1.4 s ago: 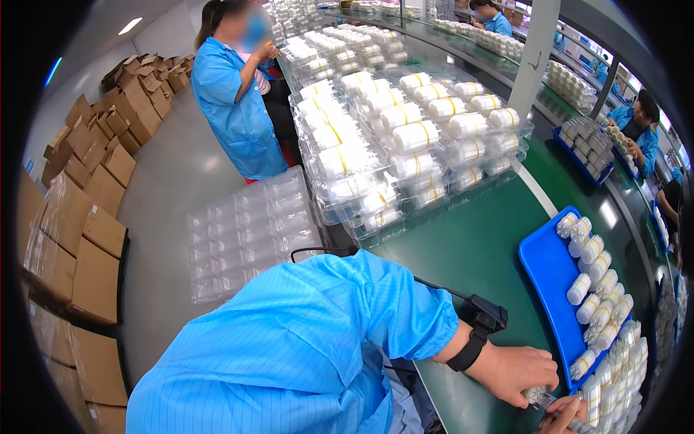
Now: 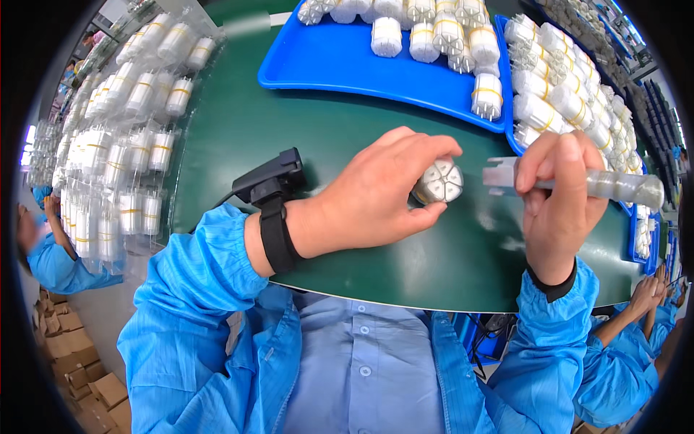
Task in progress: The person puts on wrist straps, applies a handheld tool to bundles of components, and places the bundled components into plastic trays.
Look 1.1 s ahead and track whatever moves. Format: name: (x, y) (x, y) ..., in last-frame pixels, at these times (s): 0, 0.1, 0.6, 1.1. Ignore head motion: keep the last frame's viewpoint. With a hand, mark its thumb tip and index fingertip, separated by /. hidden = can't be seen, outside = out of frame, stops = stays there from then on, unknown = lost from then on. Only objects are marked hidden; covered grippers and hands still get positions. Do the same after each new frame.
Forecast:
metal hand tool with wrapped handle: (575, 182) (570, 181) (538, 194) (540, 170)
left hand: (434, 203)/(455, 155) (434, 206)/(461, 153) (436, 202)/(455, 154) (443, 206)/(465, 143)
right hand: (562, 137)/(547, 168) (549, 133)/(536, 168) (485, 156)/(491, 186) (498, 135)/(501, 175)

